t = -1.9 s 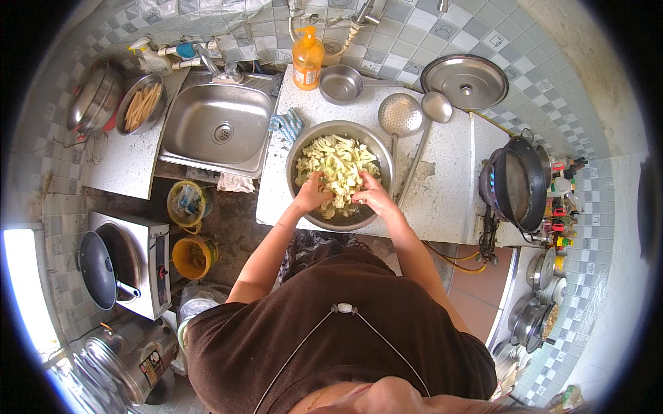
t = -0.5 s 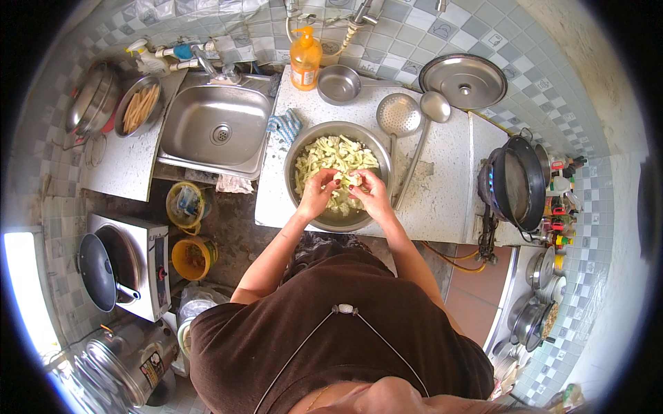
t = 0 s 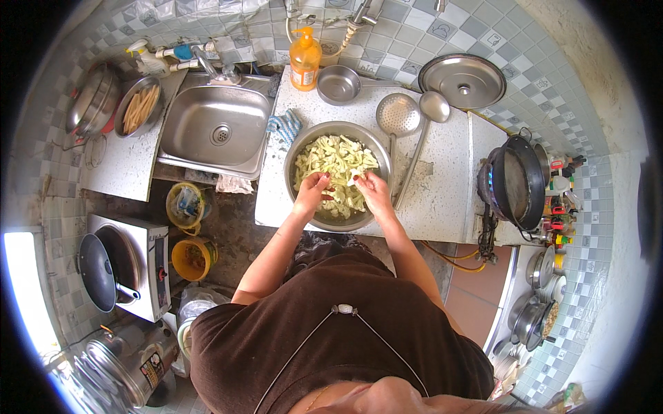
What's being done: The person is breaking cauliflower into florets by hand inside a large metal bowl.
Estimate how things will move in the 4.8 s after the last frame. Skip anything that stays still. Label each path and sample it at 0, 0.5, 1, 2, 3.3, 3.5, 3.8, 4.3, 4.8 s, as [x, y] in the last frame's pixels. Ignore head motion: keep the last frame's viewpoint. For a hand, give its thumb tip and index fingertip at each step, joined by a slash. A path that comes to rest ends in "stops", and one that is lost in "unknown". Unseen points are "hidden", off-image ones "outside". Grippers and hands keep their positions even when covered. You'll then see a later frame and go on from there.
pile of cauliflower florets: [337, 170] [338, 175] [339, 176] [337, 171] [340, 175] [339, 178] [340, 179] [338, 187] [334, 182]
left hand: [326, 175]/[331, 178] [319, 173]/[315, 165] [327, 182]/[322, 182] [315, 174]/[309, 166] [322, 158]/[307, 146] [330, 141]/[323, 141] [334, 145]/[342, 145] [325, 194]/[332, 186] [329, 223]/[332, 216]
right hand: [356, 178]/[355, 178] [364, 179]/[369, 162] [352, 186]/[358, 184] [366, 187]/[371, 160] [367, 156]/[371, 150] [357, 148]/[359, 147] [355, 156]/[350, 149] [357, 198]/[354, 191] [354, 205]/[350, 194]

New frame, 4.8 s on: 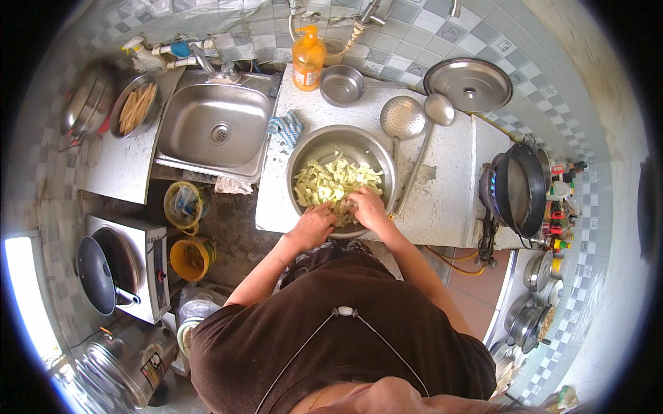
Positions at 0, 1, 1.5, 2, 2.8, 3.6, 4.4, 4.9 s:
large cauliflower floret: hidden hidden hidden hidden [349, 191] [347, 193] [381, 179] [379, 186]
left hand: [331, 229]/[334, 221] [322, 194]/[311, 174] [331, 172]/[326, 161] [317, 164]/[323, 164] [342, 199]/[342, 198] [342, 199]/[344, 199] [308, 175]/[308, 171] [342, 207]/[339, 189]
right hand: [356, 209]/[353, 198] [369, 185]/[378, 169] [343, 192]/[346, 175] [368, 180]/[367, 173] [350, 191]/[350, 184] [348, 199]/[348, 199] [376, 184]/[375, 181] [374, 196]/[375, 185]

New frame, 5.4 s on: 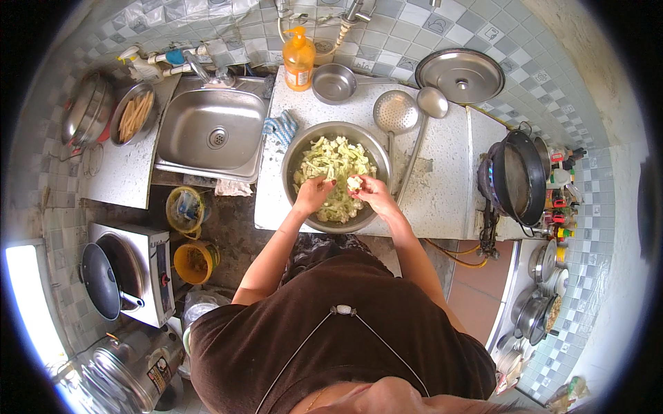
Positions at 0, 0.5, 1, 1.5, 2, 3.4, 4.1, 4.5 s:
large cauliflower floret: [354, 183] [343, 181] [344, 185] [345, 192] [345, 184] [346, 182] [346, 189] [344, 193]
left hand: [332, 184]/[328, 184] [339, 189]/[340, 183] [340, 191]/[341, 183] [344, 200]/[345, 191] [344, 188]/[346, 184] [340, 186]/[344, 185] [342, 194]/[348, 188] [334, 196]/[338, 189]
right hand: [356, 191]/[351, 177] [346, 193]/[349, 180] [350, 192]/[350, 191] [348, 200]/[348, 198] [349, 191]/[347, 188] [352, 188]/[348, 190] [353, 192]/[349, 196] [355, 194]/[350, 199]

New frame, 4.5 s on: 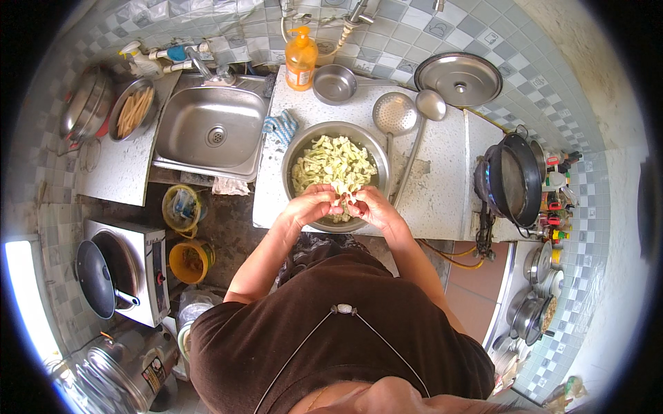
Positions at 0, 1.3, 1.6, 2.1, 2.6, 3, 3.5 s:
left hand: [334, 194]/[338, 189] [331, 178]/[321, 167] [326, 175]/[320, 166] [317, 180]/[309, 165] [324, 180]/[321, 180] [326, 179]/[325, 170] [323, 181]/[315, 158]
right hand: [355, 193]/[350, 198] [340, 183]/[346, 164] [348, 178]/[353, 165] [369, 172]/[370, 158] [350, 182]/[355, 177] [358, 183]/[355, 171] [358, 188]/[359, 162]

